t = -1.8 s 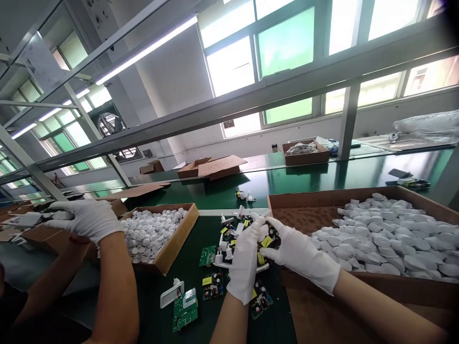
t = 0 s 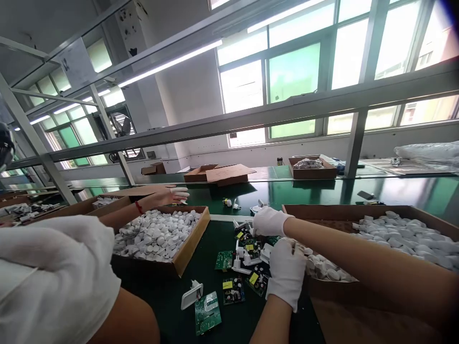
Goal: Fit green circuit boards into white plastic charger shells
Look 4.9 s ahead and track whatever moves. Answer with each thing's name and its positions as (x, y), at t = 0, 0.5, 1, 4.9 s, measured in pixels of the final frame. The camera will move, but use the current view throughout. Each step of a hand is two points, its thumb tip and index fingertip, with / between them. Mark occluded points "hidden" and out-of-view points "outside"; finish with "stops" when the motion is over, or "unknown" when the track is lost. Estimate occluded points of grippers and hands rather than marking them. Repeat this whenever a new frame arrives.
green circuit board with white plug end: (273, 247) (269, 229) (279, 230) (307, 251)
left hand: (290, 233)/(296, 237) (260, 228)/(279, 224) (272, 224)/(277, 216) (303, 235)/(302, 231)
right hand: (255, 235)/(260, 233) (294, 215)/(287, 218) (310, 250)/(300, 242) (304, 237)/(304, 254)

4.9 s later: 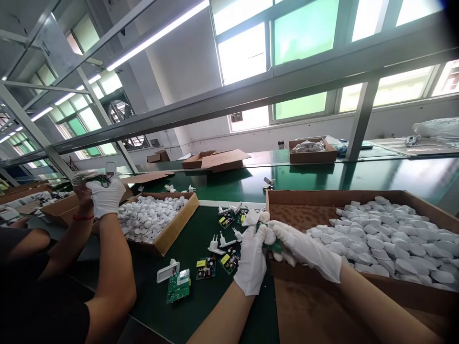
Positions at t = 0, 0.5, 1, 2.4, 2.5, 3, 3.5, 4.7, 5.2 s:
right hand: (267, 226)/(268, 241) (263, 237)/(261, 231) (272, 223)/(271, 236) (271, 230)/(275, 243) (271, 228)/(275, 240) (268, 234)/(274, 243) (268, 237)/(272, 250) (265, 244)/(259, 236) (265, 242)/(259, 237)

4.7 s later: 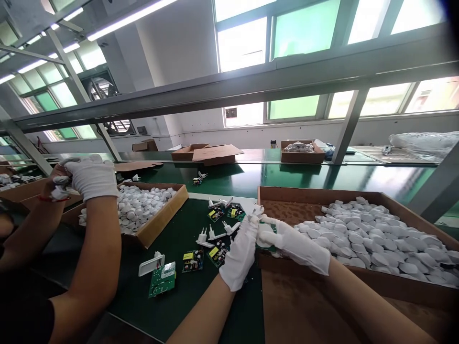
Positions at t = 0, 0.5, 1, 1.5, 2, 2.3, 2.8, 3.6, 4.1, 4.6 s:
green circuit board with white plug end: (266, 235) (263, 232) (260, 212) (237, 217) (236, 214) (241, 217) (245, 220) (247, 222) stops
left hand: (259, 223)/(261, 217) (260, 218)/(261, 208) unknown
right hand: (256, 237)/(250, 230) (256, 235)/(250, 230) (256, 221)/(257, 199) (263, 216)/(257, 208) (282, 228)/(273, 218) (274, 231)/(264, 232) (276, 249)/(267, 245) (272, 252)/(263, 236) (271, 247)/(269, 245) (270, 248)/(268, 247)

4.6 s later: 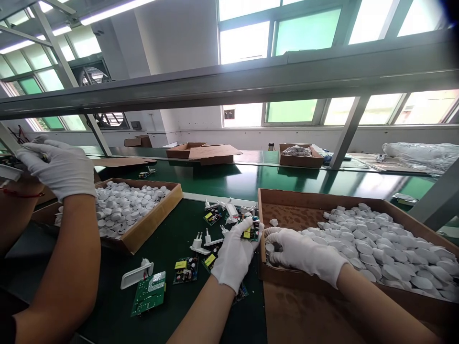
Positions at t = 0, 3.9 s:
green circuit board with white plug end: (249, 230) (254, 223)
small white plastic cover: (270, 247) (248, 224)
left hand: (253, 221)/(250, 217) (260, 233)/(245, 212)
right hand: (274, 257)/(271, 256) (255, 238)/(256, 204)

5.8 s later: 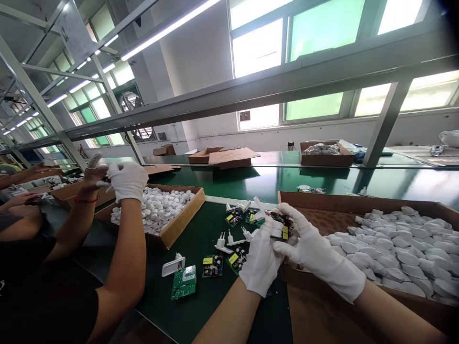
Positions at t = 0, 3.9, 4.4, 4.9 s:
left hand: (274, 217)/(280, 216) (280, 226)/(273, 219) (273, 219)/(283, 219) unknown

